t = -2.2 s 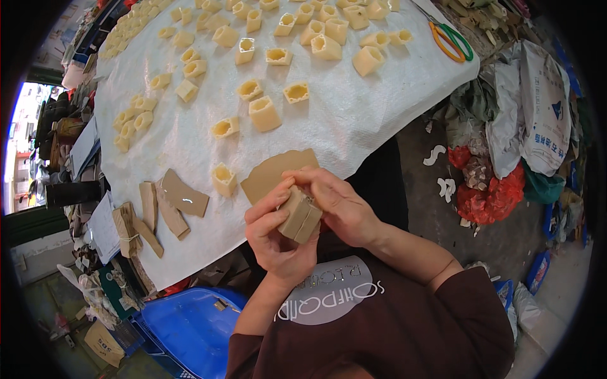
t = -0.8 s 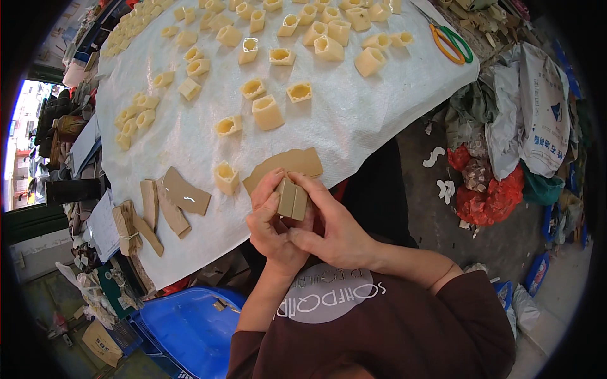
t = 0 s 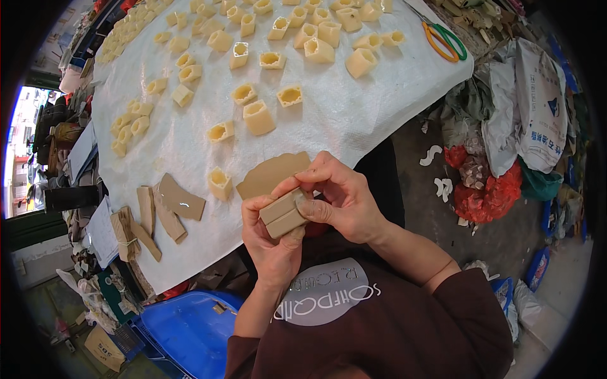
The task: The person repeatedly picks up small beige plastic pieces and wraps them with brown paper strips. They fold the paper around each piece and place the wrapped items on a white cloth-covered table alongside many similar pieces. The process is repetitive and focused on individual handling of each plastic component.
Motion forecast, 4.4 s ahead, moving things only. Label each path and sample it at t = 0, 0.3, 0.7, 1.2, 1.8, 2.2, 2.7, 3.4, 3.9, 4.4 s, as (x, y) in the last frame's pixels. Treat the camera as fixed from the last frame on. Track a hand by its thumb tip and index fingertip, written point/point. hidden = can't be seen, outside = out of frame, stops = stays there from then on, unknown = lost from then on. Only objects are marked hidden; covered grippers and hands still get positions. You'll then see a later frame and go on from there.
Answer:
paper-wrapped beige plastic piece: (284, 213) (293, 224) (290, 218) (287, 216) (288, 215) (291, 220) (286, 215) (281, 209) (283, 181) (288, 198)
left hand: (305, 232)/(269, 199) (303, 255)/(287, 202) (282, 247)/(287, 182) (295, 232)/(301, 189) (278, 220)/(295, 195) (271, 210)/(291, 180) (261, 201)/(285, 170) (252, 196)/(273, 164) (283, 201)/(264, 162) (287, 208)/(283, 179)
right hand: (302, 210)/(298, 182) (330, 198)/(291, 168) (303, 242)/(277, 200) (296, 214)/(280, 198) (299, 225)/(280, 203) (291, 241)/(278, 200) (286, 233)/(281, 206) (285, 223)/(279, 194) (294, 203)/(288, 164) (300, 197)/(294, 183)

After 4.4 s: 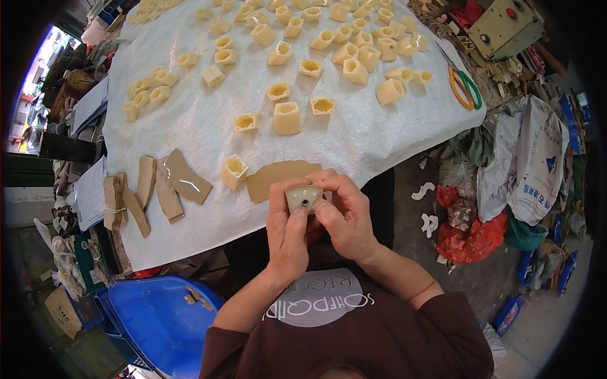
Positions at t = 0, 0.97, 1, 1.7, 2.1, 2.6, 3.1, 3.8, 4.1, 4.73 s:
paper-wrapped beige plastic piece: (303, 199) (307, 213) (308, 217) (323, 222) (320, 215) (316, 217) (311, 206) (287, 198) (296, 206) (176, 244)
left hand: (300, 208)/(301, 180) (297, 214)/(307, 193) (299, 220)/(311, 198) (303, 216)/(328, 196) (310, 216)/(321, 190) (300, 205)/(314, 189) (291, 195)/(312, 182) (260, 188)/(295, 178) (268, 196)/(296, 181) (153, 244)/(176, 230)
right hand: (315, 201)/(312, 186) (326, 196)/(318, 180) (330, 193)/(318, 180) (320, 200)/(306, 210) (325, 202)/(302, 197) (328, 208)/(294, 197) (326, 195)/(295, 179) (298, 214)/(288, 173) (299, 197)/(285, 185) unknown

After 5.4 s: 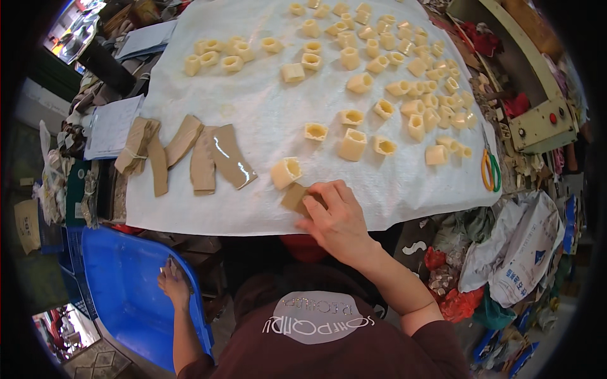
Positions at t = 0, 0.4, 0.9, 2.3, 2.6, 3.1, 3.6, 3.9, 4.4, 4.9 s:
hollow beige plastic piece: (286, 172) (286, 172) (286, 172) (315, 237) (315, 241) (320, 244) (324, 238) (330, 242) (328, 237) (330, 232)
curved brown paper strip: (299, 198) (309, 201) (358, 169) (342, 247) (341, 250) (341, 249) (333, 236) (341, 240) (341, 236) (344, 232)
left hand: (175, 273)/(165, 262) (228, 225)/(232, 216) (314, 226)/(325, 205) (312, 258)/(325, 222) (309, 259)/(327, 225) (317, 261)/(334, 229) (314, 253)/(331, 212) (322, 254)/(344, 217) (322, 251)/(341, 215) (326, 251)/(340, 211)
right hand: (307, 221)/(310, 204) (327, 212)/(327, 210) (363, 177)/(369, 174) (340, 249)/(347, 242) (341, 250)/(346, 242) (342, 251)/(345, 243) (343, 239)/(350, 226) (344, 241)/(349, 234) (342, 248)/(346, 227) (341, 248)/(349, 221)

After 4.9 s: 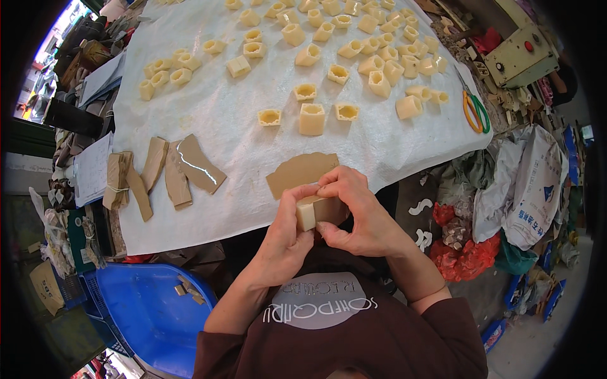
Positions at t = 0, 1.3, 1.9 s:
hollow beige plastic piece: (307, 214) (305, 232) (311, 235)
curved brown paper strip: (327, 210) (349, 208) (348, 200)
left hand: (310, 235)/(315, 190) (313, 249)/(306, 215) (323, 255)/(319, 219)
right hand: (323, 228)/(322, 199) (340, 224)/(342, 213) (334, 217)/(332, 215)

